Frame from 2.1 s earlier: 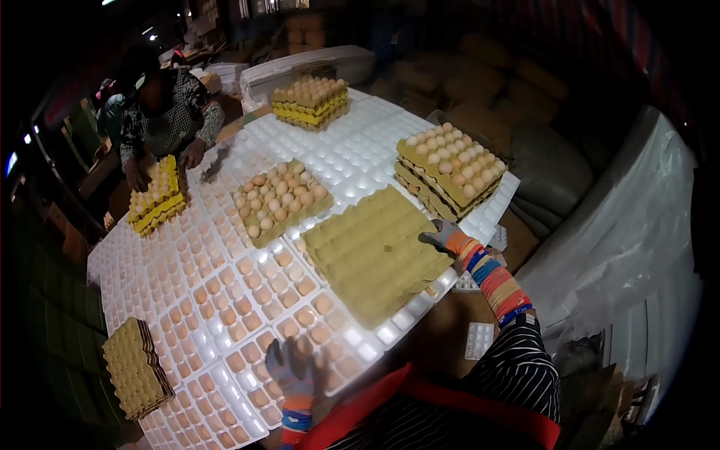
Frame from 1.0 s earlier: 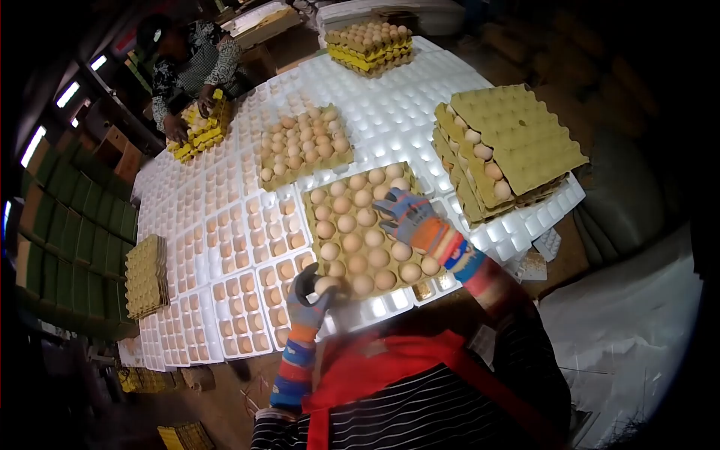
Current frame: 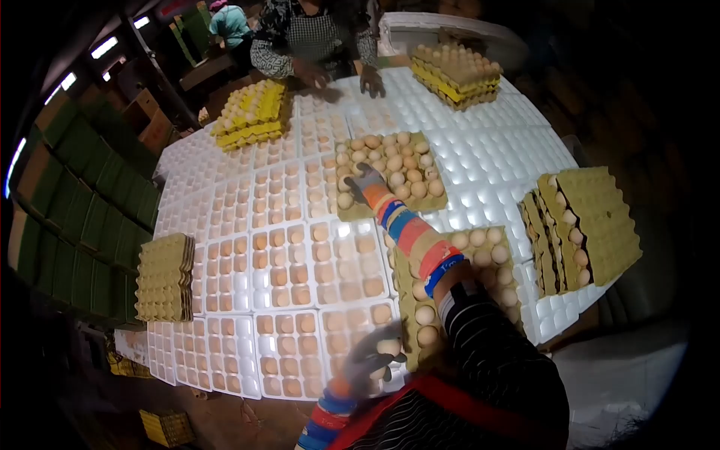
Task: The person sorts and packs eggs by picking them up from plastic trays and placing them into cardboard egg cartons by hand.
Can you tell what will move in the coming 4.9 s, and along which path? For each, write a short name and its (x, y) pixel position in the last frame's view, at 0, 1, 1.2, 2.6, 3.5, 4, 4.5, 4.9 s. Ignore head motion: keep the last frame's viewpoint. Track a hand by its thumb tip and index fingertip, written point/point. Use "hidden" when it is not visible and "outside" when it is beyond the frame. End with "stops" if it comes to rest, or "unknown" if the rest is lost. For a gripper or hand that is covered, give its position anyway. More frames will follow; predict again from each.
handful of eggs: (388, 346) (407, 336) (411, 334) (243, 368) (277, 357) (243, 392) hidden hidden
handful of eggs: hidden (448, 308) (453, 301) (298, 330) (358, 366) (300, 371) (242, 342) hidden
left hand: (388, 357)/(397, 329) (430, 349)/(433, 330) (408, 341)/(406, 328) (248, 362)/(243, 353) (286, 362)/(268, 347) (254, 390)/(237, 381) (254, 386)/(240, 379) (258, 385)/(240, 371)
right hand: (346, 178)/(355, 170) (452, 314)/(452, 301) (458, 301)/(452, 285) (292, 341)/(304, 326) (356, 374)/(357, 366) (300, 383)/(299, 363) (245, 341)/(239, 327) (250, 292)/(240, 285)

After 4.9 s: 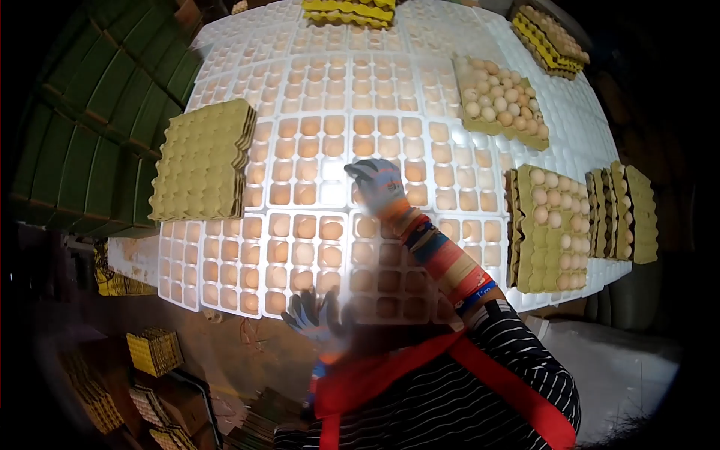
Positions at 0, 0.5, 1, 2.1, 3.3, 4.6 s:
handful of eggs: hidden hidden hidden (574, 241) (324, 167) hidden
handful of eggs: hidden (574, 283) (570, 283) (576, 262) (393, 179) (513, 167)
left hand: (345, 308)/(330, 289) (449, 270)/(457, 249) (554, 279)/(560, 267) (574, 243)/(575, 224) (333, 181)/(328, 163) (489, 144)/(502, 131)
right hand: (364, 181)/(351, 170) (589, 284)/(591, 273) (559, 295)/(569, 279) (574, 269)/(578, 254) (391, 195)/(394, 166) (509, 167)/(514, 157)

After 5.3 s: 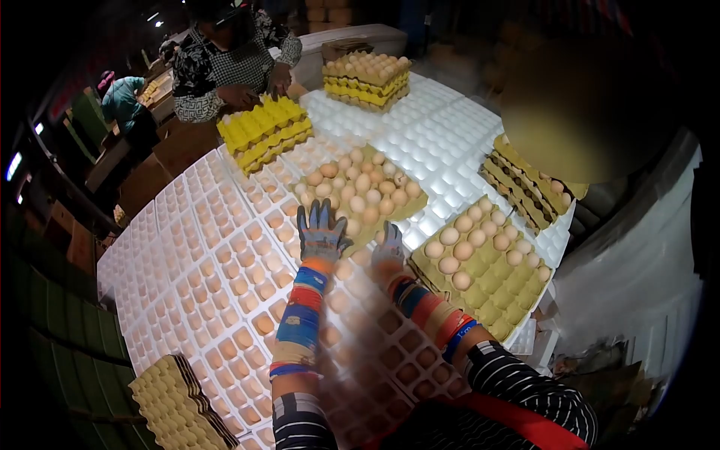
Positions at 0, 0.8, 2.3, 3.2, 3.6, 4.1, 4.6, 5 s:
cardboard tray of eggs: (481, 265) (484, 270) (378, 371) stops
handful of eggs: hidden hidden (406, 368) (367, 351) (399, 329) hidden hidden hidden
handful of eggs: hidden hidden (457, 377) (407, 335) (473, 284) (446, 227) hidden hidden
left hand: (349, 239)/(342, 219) (429, 305)/(412, 286) (413, 372)/(397, 358) (393, 353)/(381, 337) (411, 337)/(392, 321) (452, 249)/(438, 240) (419, 249)/(408, 229) (373, 345)/(350, 339)
right hand: (378, 244)/(385, 222) (501, 236)/(505, 223) (464, 382)/(449, 378) (431, 356)/(411, 341) (474, 289)/(472, 269) (442, 231)/(435, 219) (435, 225)/(427, 218) (384, 304)/(364, 290)

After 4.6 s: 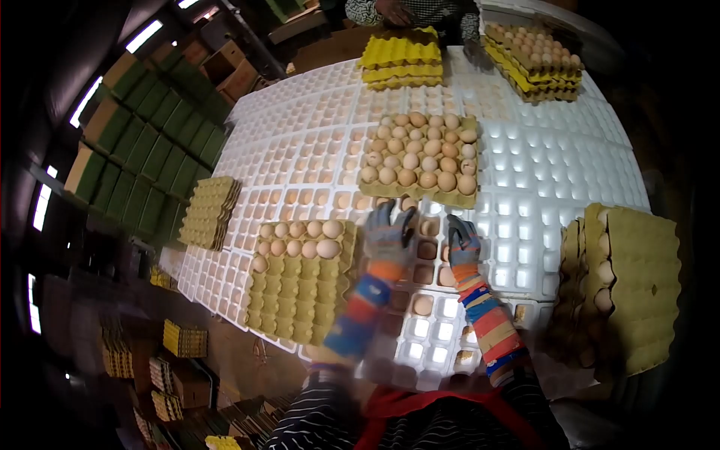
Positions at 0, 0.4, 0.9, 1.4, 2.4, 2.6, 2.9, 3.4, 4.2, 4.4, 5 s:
handful of eggs: (332, 229) (327, 230) (310, 224) (349, 231) hidden hidden hidden hidden hidden hidden hidden
left hand: (402, 231)/(402, 205) (293, 251)/(285, 234) (281, 256)/(282, 238) (287, 253)/(291, 236) (431, 330)/(434, 313) (431, 333)/(436, 314) (336, 352)/(333, 332) (256, 275)/(254, 261) (251, 263)/(251, 246) (250, 257)/(249, 242) (253, 250)/(249, 240)
right hand: (454, 231)/(452, 218) (333, 240)/(333, 219) (314, 231)/(317, 215) (349, 237)/(363, 218) (471, 256)/(469, 247) (402, 255)/(399, 241) (297, 236)/(292, 224) (324, 150)/(332, 148) (313, 155)/(315, 149) (284, 223)/(288, 209) (270, 233)/(274, 224)

